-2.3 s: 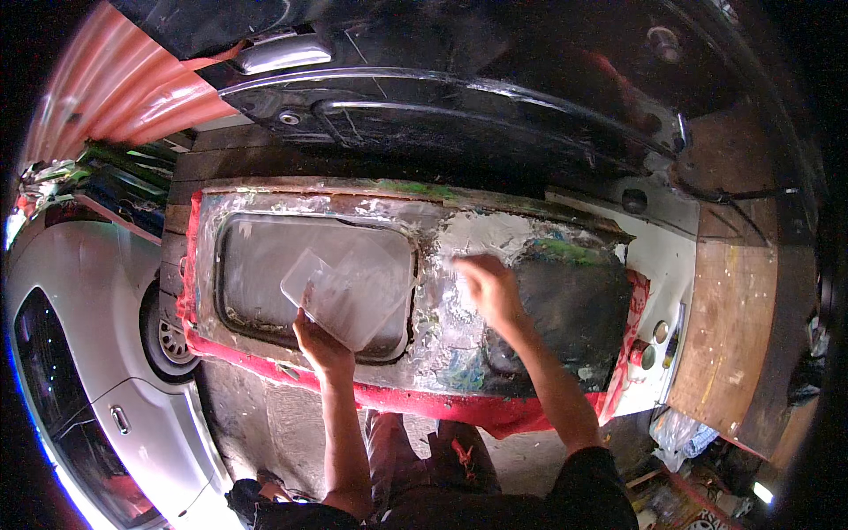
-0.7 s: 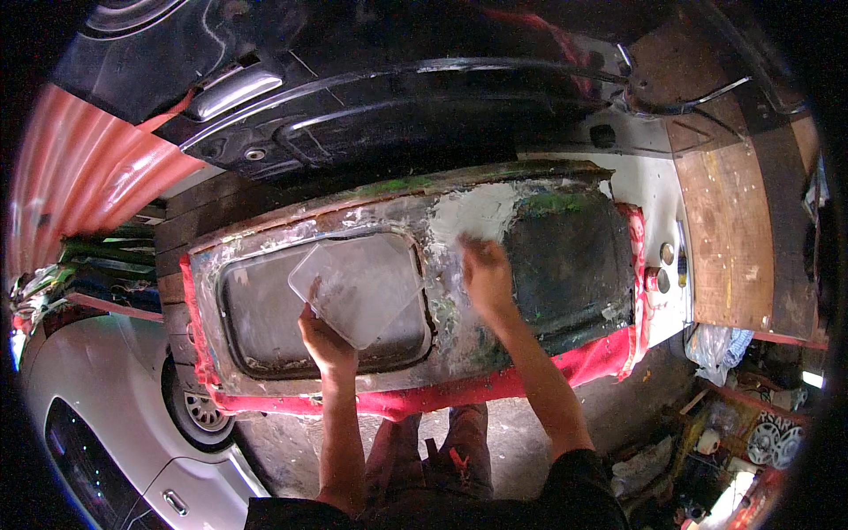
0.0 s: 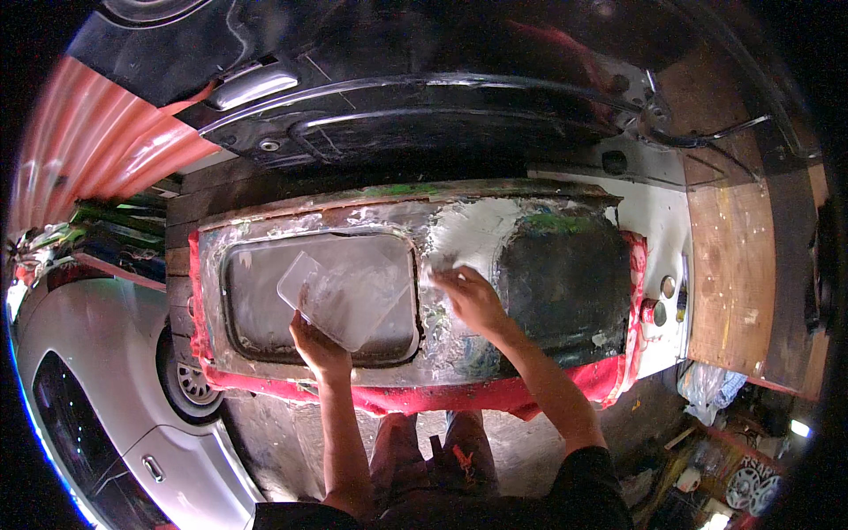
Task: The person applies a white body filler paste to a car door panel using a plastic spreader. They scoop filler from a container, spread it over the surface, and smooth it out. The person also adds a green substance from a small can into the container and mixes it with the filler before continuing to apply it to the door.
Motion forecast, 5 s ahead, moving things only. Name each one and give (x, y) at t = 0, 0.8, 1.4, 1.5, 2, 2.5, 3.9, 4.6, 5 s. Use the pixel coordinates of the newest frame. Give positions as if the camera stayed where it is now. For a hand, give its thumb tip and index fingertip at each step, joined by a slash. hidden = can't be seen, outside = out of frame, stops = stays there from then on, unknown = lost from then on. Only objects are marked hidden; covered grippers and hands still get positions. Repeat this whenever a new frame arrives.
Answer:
clear broken plastic mixing tray: (343, 294) (354, 325) (365, 338) (368, 334) (393, 349) (418, 371) (362, 350) (350, 330) (365, 328)
small plastic filler spreader: (436, 276) (453, 276) (458, 313) (478, 304) (487, 338) (476, 386) (451, 350) (489, 321) (483, 330)
left hand: (295, 312)/(305, 283) (307, 353)/(313, 323) (322, 362)/(328, 329) (323, 360)/(329, 327) (320, 377)/(336, 333) (334, 413)/(345, 343) (291, 383)/(289, 317) (274, 359)/(282, 297) (283, 359)/(289, 302)
right hand: (452, 290)/(432, 277) (468, 281)/(458, 274) (478, 319)/(471, 312) (489, 313)/(492, 305) (499, 352)/(513, 328) (479, 392)/(492, 388) (462, 371)/(451, 355) (499, 325)/(503, 303) (468, 342)/(475, 347)

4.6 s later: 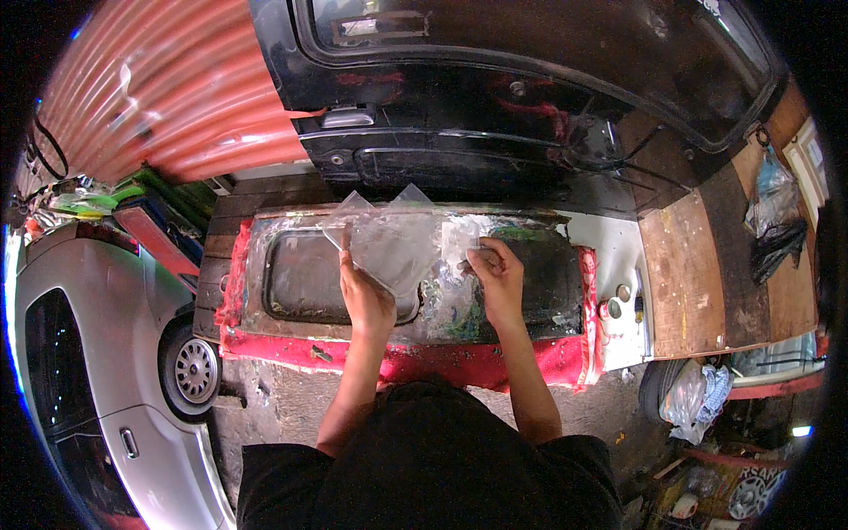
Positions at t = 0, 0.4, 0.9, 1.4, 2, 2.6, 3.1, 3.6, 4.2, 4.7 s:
clear broken plastic mixing tray: (390, 244) (398, 246) (393, 248) (406, 251) (422, 254) (427, 251) (416, 244) stops
small plastic filler spreader: (466, 252) (463, 253) (469, 264) (485, 262) (467, 280) (434, 294) (459, 276) (488, 244) (444, 267) (426, 285)
left hand: (343, 252)/(352, 225) (345, 258)/(354, 230) (340, 260)/(353, 233) (353, 249)/(371, 224) (369, 248)/(393, 224) (378, 241)/(396, 213) (364, 245)/(376, 217) (361, 250)/(385, 220) (359, 254)/(381, 223) (362, 256)/(378, 225)
right hand: (472, 252)/(474, 243) (454, 259)/(459, 267) (479, 274)/(482, 282) (495, 264)/(497, 251) (480, 280)/(479, 266) (441, 302)/(441, 286) (465, 285)/(466, 270) (499, 249)/(506, 237) (457, 273)/(464, 264) (440, 292)/(448, 286)

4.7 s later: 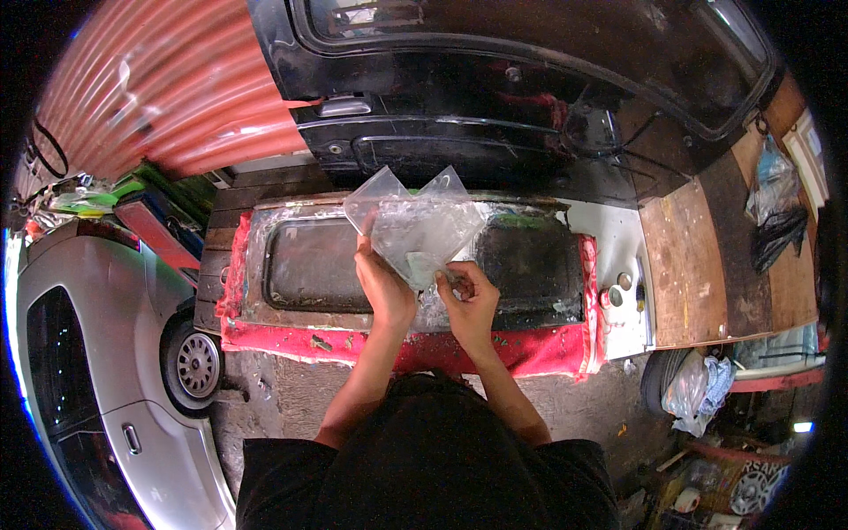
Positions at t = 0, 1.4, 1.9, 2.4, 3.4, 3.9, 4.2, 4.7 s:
clear broken plastic mixing tray: (413, 231) (414, 248) (369, 257) (371, 273) (375, 256) stops
small plastic filler spreader: (424, 269) (469, 244) (489, 261) (462, 240) (453, 217) (436, 219) (430, 233) (453, 227)
left hand: (359, 240)/(376, 210) (369, 251)/(382, 223) (329, 267)/(338, 244) (335, 283)/(344, 266) (338, 261)/(344, 248) (331, 261)/(338, 249) (329, 264)/(337, 252) (336, 262)/(343, 248)
right hand: (438, 276)/(447, 270) (471, 257)/(481, 255) (494, 272)/(493, 269) (464, 249)/(463, 248) (457, 226)/(454, 215) (442, 229)/(438, 216) (444, 241)/(434, 229) (462, 236)/(452, 223)

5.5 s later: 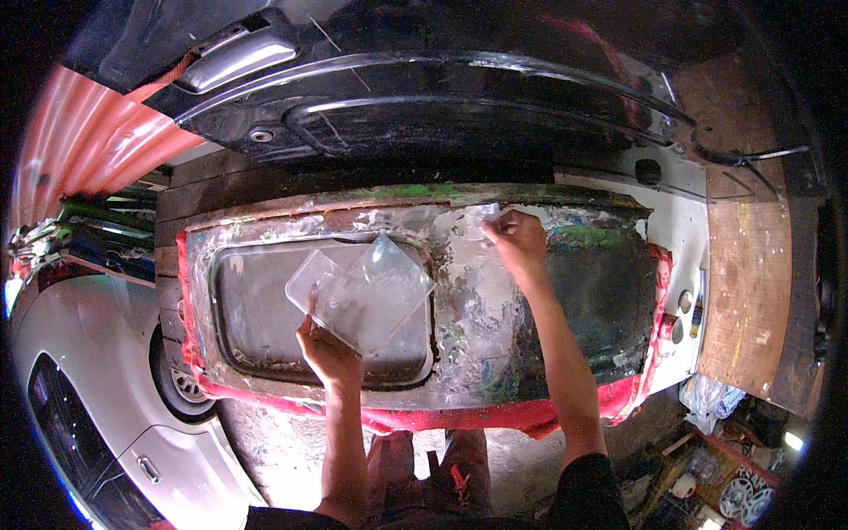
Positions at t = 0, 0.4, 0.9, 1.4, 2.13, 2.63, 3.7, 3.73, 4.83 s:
clear broken plastic mixing tray: (360, 295) (361, 296) (363, 296) (360, 295) (360, 294) (353, 300) (366, 320) (366, 321) (380, 336)
small plastic filler spreader: (489, 216) (497, 224) (523, 210) (439, 243) (498, 214) (542, 216) (516, 226) (505, 230) (490, 306)
left hand: (300, 318)/(314, 286) (302, 318)/(315, 286) (305, 319)/(317, 287) (302, 318)/(314, 286) (300, 316)/(314, 284) (296, 323)/(306, 290) (308, 349)/(319, 314) (309, 350)/(319, 315) (331, 377)/(332, 339)
right hand: (483, 226)/(492, 229) (490, 223)/(496, 229) (515, 221)/(524, 226) (451, 254)/(456, 248) (500, 231)/(502, 217) (531, 233)/(531, 217) (518, 247)/(515, 228) (508, 252)/(504, 233) (509, 317)/(494, 307)

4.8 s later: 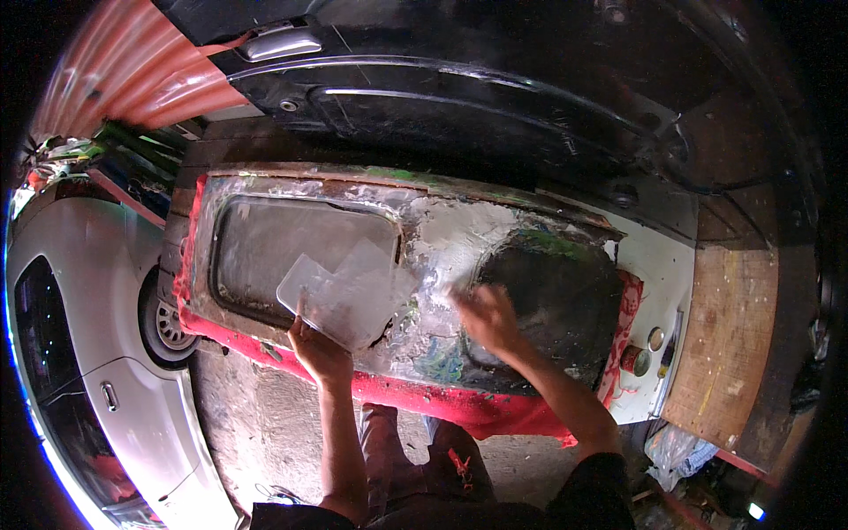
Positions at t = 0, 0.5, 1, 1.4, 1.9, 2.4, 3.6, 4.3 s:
clear broken plastic mixing tray: (346, 295) (352, 293) (348, 296) (347, 293) (344, 296) (352, 291) (284, 256) (282, 269)
small plastic filler spreader: (450, 293) (429, 323) (448, 292) (477, 255) (480, 265) (482, 264) (419, 225) (482, 284)
left hand: (294, 319)/(304, 289) (299, 316)/(308, 285) (298, 317)/(305, 286) (295, 315)/(304, 284) (294, 317)/(303, 287) (301, 311)/(312, 281) (240, 274)/(256, 248) (235, 279)/(258, 252)
right hand: (467, 308)/(453, 293) (444, 341)/(434, 327) (452, 325)/(450, 318) (471, 287)/(467, 275) (481, 285)/(479, 273) (481, 286)/(483, 276) (422, 235)/(429, 228) (475, 265)/(482, 269)

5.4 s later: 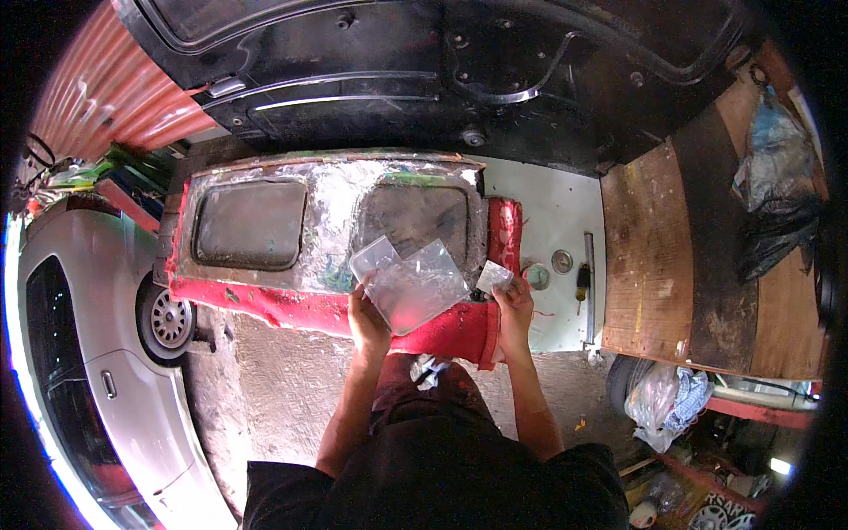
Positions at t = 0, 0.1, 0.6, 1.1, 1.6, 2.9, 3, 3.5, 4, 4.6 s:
clear broken plastic mixing tray: (411, 285) (419, 286) (424, 275) stops
small plastic filler spreader: (494, 278) (500, 280) (487, 264) (466, 268) (466, 268) (466, 268) (466, 268) (464, 271) (459, 268) (431, 264)
small red can of green filler: (535, 277) (535, 277) (535, 277) (535, 277) (535, 277) (401, 286) (395, 281) (393, 275) (411, 266) (422, 259)
left hand: (353, 285)/(373, 269) (364, 287)/(382, 271) (385, 274)/(392, 268) (390, 278)/(383, 261) (470, 293)/(473, 281) (371, 277)/(395, 264) (365, 270)/(389, 260) (364, 258)/(390, 253) (379, 240)/(413, 240) (402, 227)/(428, 232)
right hand: (494, 287)/(501, 276) (499, 289)/(507, 280) (490, 276)/(498, 269) (497, 293)/(499, 293) (523, 292)/(551, 270) (477, 286)/(485, 273) (478, 280)/(488, 270) (468, 278)/(484, 266) (470, 277)/(479, 269) (443, 278)/(431, 266)

